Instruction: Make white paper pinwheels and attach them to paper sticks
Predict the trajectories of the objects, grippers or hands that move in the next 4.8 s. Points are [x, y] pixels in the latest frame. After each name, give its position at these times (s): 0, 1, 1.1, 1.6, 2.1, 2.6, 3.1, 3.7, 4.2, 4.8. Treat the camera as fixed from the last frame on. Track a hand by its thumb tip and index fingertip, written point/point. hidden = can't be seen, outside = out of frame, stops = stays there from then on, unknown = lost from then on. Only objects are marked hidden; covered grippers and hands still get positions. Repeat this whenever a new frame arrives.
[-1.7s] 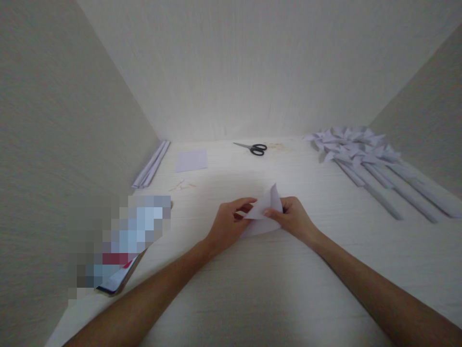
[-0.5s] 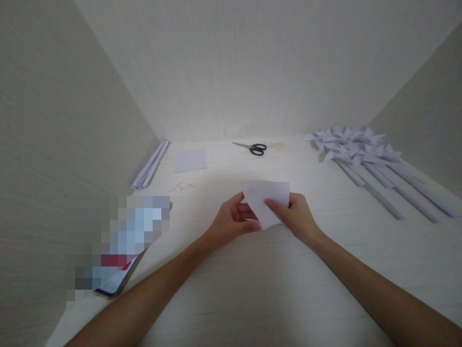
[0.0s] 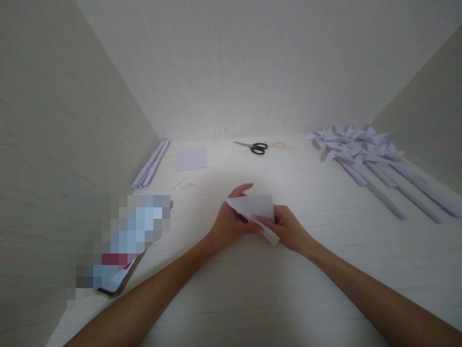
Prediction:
white square paper sheet: [258, 211] [255, 210] [257, 211] [260, 214] [262, 212] [266, 225] [267, 221] [262, 208] [267, 214] [269, 220]
left hand: [267, 232]/[252, 187] [258, 209]/[238, 183] [259, 210]/[240, 183] [260, 212]/[245, 187] [263, 212]/[253, 198] [266, 222]/[267, 214] [277, 240]/[267, 213] [270, 223]/[255, 199] [272, 233]/[260, 192] [274, 243]/[275, 222]
right hand: [252, 218]/[249, 220] [268, 204]/[260, 204] [262, 208]/[259, 206] [262, 207]/[263, 211] [265, 208]/[272, 212] [268, 206]/[267, 201] [269, 198]/[269, 201] [260, 213]/[260, 212] [260, 225]/[264, 221] [267, 216]/[272, 216]

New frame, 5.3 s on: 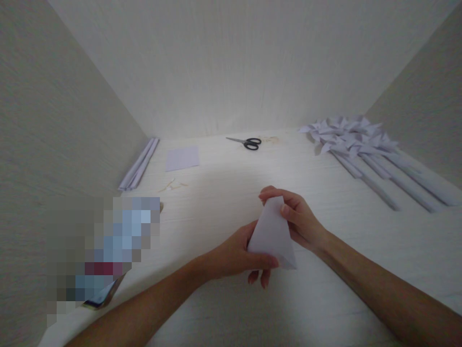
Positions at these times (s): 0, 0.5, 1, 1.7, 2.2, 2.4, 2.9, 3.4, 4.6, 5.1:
white square paper sheet: [273, 234] [275, 243] [264, 229] [247, 208] [246, 206] [246, 206] [260, 220] [261, 217] [261, 220] [258, 217]
left hand: [282, 261]/[278, 243] [284, 262]/[279, 238] [285, 256]/[266, 220] [241, 204]/[242, 198] [259, 212]/[246, 211] [257, 209]/[248, 212] [271, 233]/[249, 223] [269, 227]/[248, 222] [270, 231]/[250, 226] [261, 227]/[244, 222]
right hand: [281, 208]/[264, 199] [284, 213]/[271, 208] [268, 209]/[269, 201] [253, 225]/[261, 241] [249, 240]/[256, 244] [268, 213]/[282, 231] [269, 212]/[269, 206] [274, 204]/[273, 201] [275, 205]/[277, 209] [267, 208]/[272, 209]

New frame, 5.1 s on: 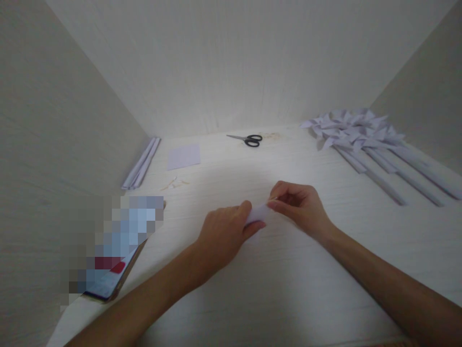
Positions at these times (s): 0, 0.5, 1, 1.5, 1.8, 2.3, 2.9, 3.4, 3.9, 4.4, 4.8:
white square paper sheet: [258, 213] [254, 210] [249, 196] [246, 192] [247, 194] [250, 194] [250, 193] [247, 195] [244, 195] [246, 196] [249, 198]
left hand: [262, 223]/[245, 219] [255, 216]/[246, 210] [226, 184]/[223, 173] [221, 178]/[222, 172] [221, 178]/[223, 173] [221, 179]/[224, 177] [221, 178]/[224, 177] [218, 174]/[221, 178] [218, 173]/[219, 181] [219, 173]/[215, 184] [221, 176]/[219, 184]
right hand: [268, 204]/[273, 205] [272, 196]/[276, 201] [276, 187]/[276, 189] [278, 188]/[278, 190] [279, 188]/[279, 191] [278, 188]/[279, 190] [279, 188]/[279, 191] [278, 189]/[279, 192] [276, 190]/[280, 196] [278, 187]/[287, 196] [283, 187]/[291, 195]

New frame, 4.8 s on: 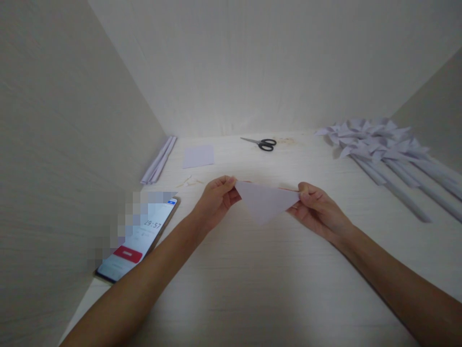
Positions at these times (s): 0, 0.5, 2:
white square paper sheet: [265, 201] [276, 206] [269, 218]
left hand: [238, 177]/[236, 185] [246, 183]/[246, 188] [256, 208]/[240, 215]
right hand: [301, 194]/[309, 202] [312, 193]/[315, 198] [291, 198]/[301, 205]

